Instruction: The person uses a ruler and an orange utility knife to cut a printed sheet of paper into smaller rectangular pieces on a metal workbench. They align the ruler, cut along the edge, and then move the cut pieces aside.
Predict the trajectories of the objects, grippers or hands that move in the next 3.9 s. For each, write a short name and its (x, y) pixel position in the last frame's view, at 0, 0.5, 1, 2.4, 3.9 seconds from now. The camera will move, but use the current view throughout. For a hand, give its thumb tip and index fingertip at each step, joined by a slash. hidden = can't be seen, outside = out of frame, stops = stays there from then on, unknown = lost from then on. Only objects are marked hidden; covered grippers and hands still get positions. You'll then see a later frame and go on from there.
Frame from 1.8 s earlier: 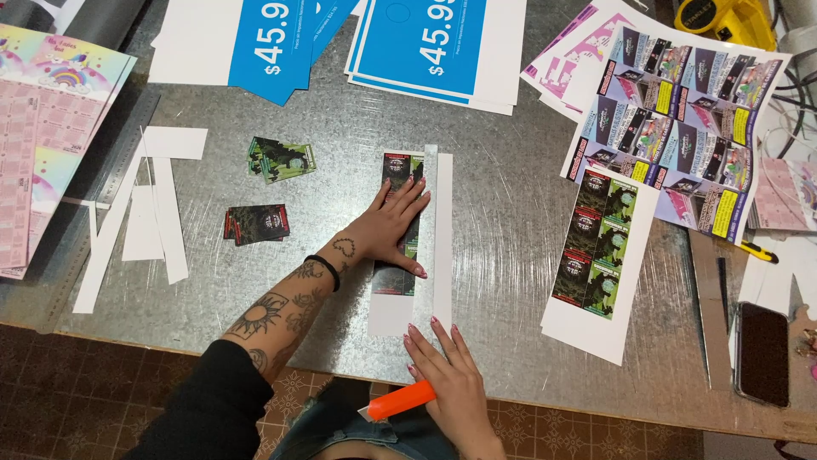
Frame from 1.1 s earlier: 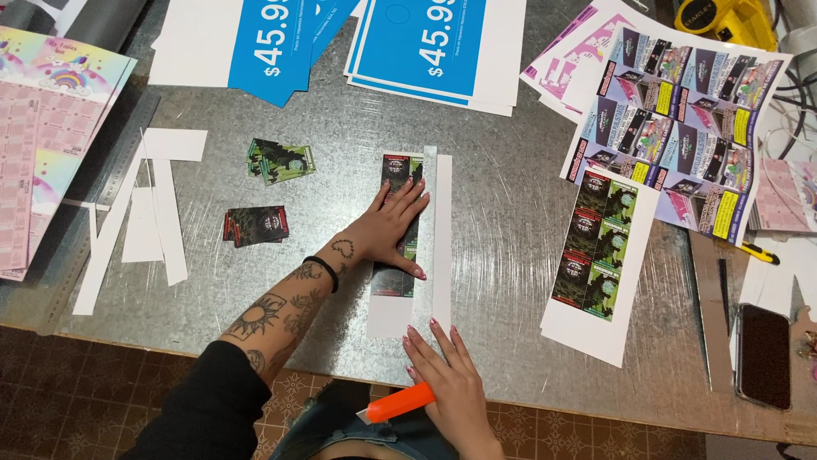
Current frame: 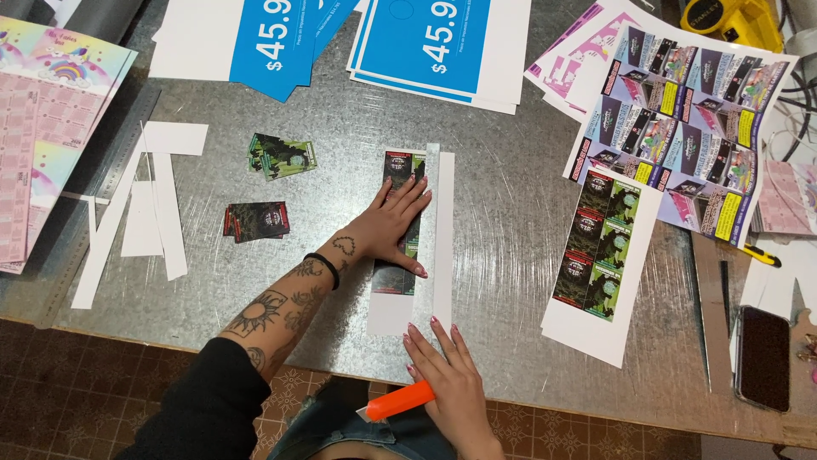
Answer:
orange utility knife: (400, 401) (399, 401) (398, 401) (450, 177) (440, 258)
right hand: (411, 370)/(403, 334) (410, 371)/(403, 335) (410, 370)/(404, 334) (450, 196)/(452, 175) (444, 289)/(449, 256)

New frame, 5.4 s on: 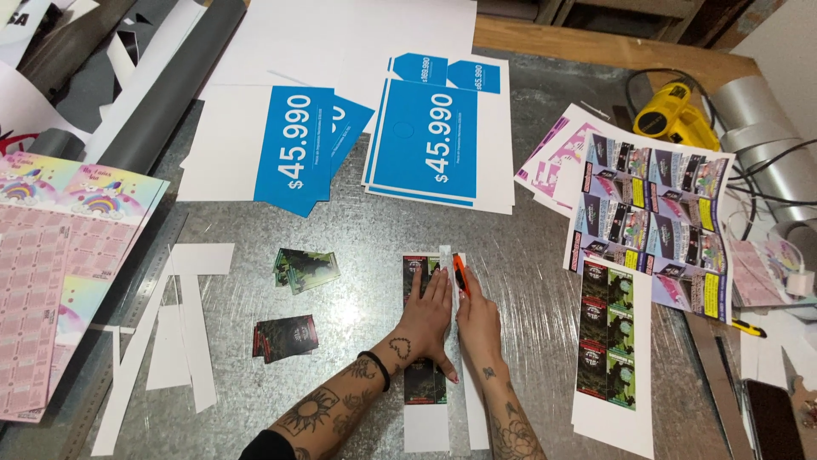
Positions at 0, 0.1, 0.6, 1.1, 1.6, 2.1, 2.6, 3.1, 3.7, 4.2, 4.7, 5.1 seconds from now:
orange utility knife: (461, 276) (460, 275) (462, 284) (475, 411) (490, 443) outside outside outside outside outside outside outside
metal ruler: (452, 348) (453, 346) (450, 349) (454, 350) (436, 355) (364, 403) (356, 402) (356, 402) (356, 402) (337, 408) (383, 409) (602, 448)
printed sheet of green and black cards: (434, 342) (434, 342) (434, 342) (434, 342) (434, 342) (434, 342) (438, 339) (436, 337) (514, 258) (328, 240) (311, 238) (406, 331)
left hand: (456, 385)/(451, 286) (456, 384)/(450, 286) (453, 385)/(454, 284) (456, 386)/(454, 285) (440, 392)/(460, 293) (344, 410)/(376, 317) (409, 382)/(505, 343) (402, 372)/(502, 346) (527, 249)/(529, 229) (316, 194)/(316, 183) (294, 225)/(293, 210) (417, 310)/(422, 303)
right hand: (464, 299)/(465, 273) (463, 299)/(463, 270) (469, 304)/(466, 275) (481, 451)/(482, 405) outside/(503, 434) outside outside outside outside outside outside outside

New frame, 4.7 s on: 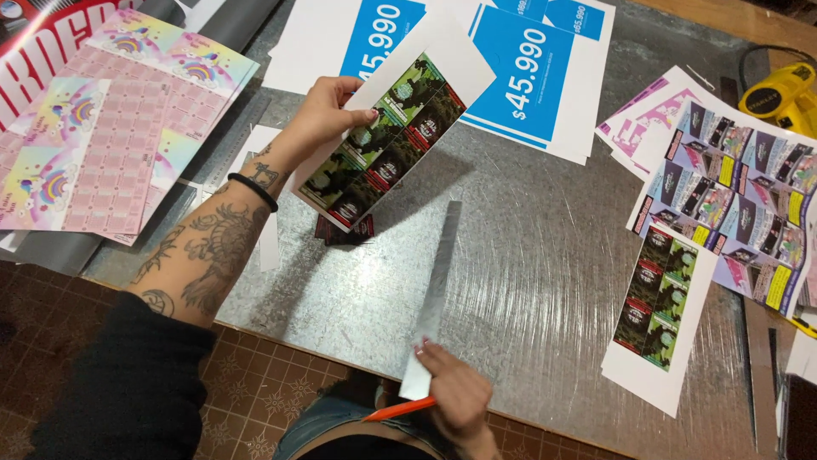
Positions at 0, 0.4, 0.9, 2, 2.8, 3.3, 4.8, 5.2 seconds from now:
orange utility knife: (400, 410) outside (504, 428) (492, 414) (493, 414) (489, 416) (491, 414) (588, 327)
metal ruler: (434, 298) (633, 386) (543, 311) (534, 298) (539, 299) (536, 297) (531, 297) (518, 300)
printed sheet of green and black cards: (389, 134) (457, 249) (464, 265) (473, 262) (477, 259) (474, 259) (465, 258) (465, 258)
left hand: (378, 116)/(380, 100) (473, 229)/(478, 226) (480, 253)/(482, 232) (524, 314)/(541, 256) (528, 313)/(547, 255) (529, 300)/(542, 257) (517, 305)/(536, 245) (516, 306)/(537, 242)
right hand: (421, 368)/(424, 374) outside/(645, 442) (527, 383)/(532, 402) (494, 396)/(497, 367) (491, 394)/(500, 366) (510, 409)/(499, 367) (497, 401)/(501, 366) (575, 341)/(566, 347)

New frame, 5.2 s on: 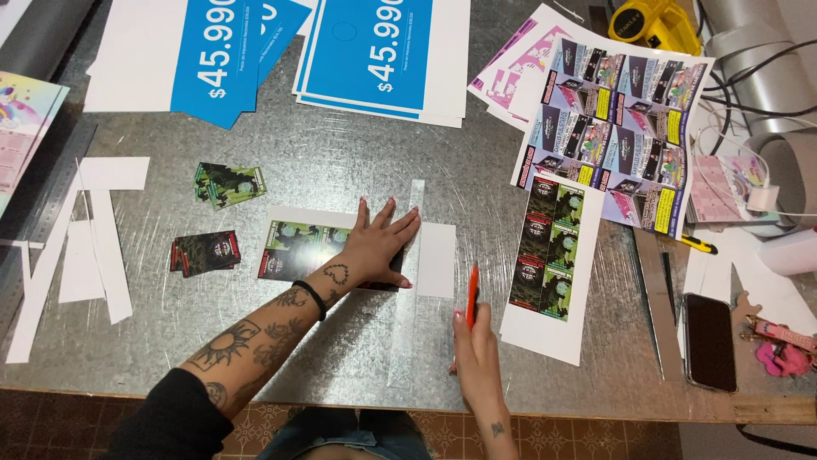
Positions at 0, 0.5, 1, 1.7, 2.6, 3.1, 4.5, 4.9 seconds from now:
orange utility knife: (472, 296) (439, 263) (426, 263) (421, 269) (422, 334) (434, 271) (465, 367) (377, 394)
left hand: (409, 290)/(420, 219) (411, 291)/(418, 221) (409, 290)/(417, 221) (410, 292)/(419, 219) (415, 293)/(421, 218) (412, 292)/(420, 217) (414, 288)/(418, 221) (313, 283)/(331, 216)
right hand: (459, 315)/(456, 322) (437, 287)/(445, 265) (428, 284)/(430, 257) (425, 292)/(428, 260) (420, 363)/(430, 329) (441, 295)/(445, 263) (461, 396)/(468, 376) (385, 401)/(393, 405)

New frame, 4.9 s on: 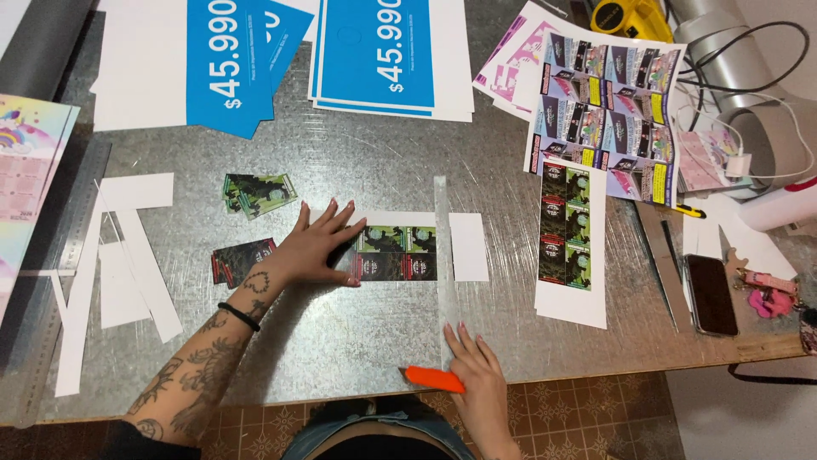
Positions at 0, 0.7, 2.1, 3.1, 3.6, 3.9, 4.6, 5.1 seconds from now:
orange utility knife: (433, 379) hidden (464, 404) (485, 397) stops
metal ruler: (444, 272) (614, 311) (473, 272) (482, 266) stops
printed sheet of green and black cards: (383, 249) (389, 237) (397, 251) stops
left hand: (359, 282)/(368, 216) (405, 310)/(382, 277) (458, 265)/(445, 219) (479, 258)/(480, 219) (483, 263)/(481, 219) stops
right hand: (440, 386)/(452, 386) (692, 402)/(713, 454) (462, 368)/(473, 370) (481, 369)/(495, 373) stops

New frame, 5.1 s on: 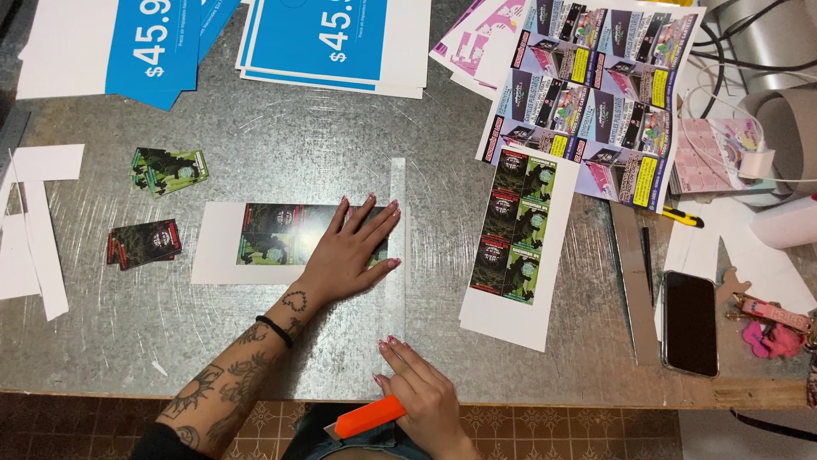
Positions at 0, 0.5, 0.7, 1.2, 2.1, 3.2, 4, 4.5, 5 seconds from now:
orange utility knife: (369, 417) (370, 416) (381, 411) (430, 238) (406, 231) (422, 304) (438, 357) (442, 394) (430, 408)
metal ruler: (396, 264) (397, 264) (398, 264) (401, 269) (400, 268) (404, 269) (404, 270) (404, 270) (431, 272)
white paper border offcut: hidden hidden hidden hidden hidden hidden (261, 340) (206, 395) outside
left hand: (398, 263)/(400, 211) (399, 264)/(402, 211) (401, 268)/(403, 209) (402, 264)/(401, 207) (396, 248)/(402, 212) (407, 268)/(411, 206) (304, 414)/(267, 313) (192, 423)/(210, 371) outside
right hand: (376, 378)/(388, 385) (376, 376)/(387, 381) (376, 381)/(387, 381) (434, 270)/(438, 241) (408, 254)/(411, 229) (431, 339)/(435, 293) (421, 360)/(440, 383) (408, 402)/(431, 374) (447, 415)/(431, 371)

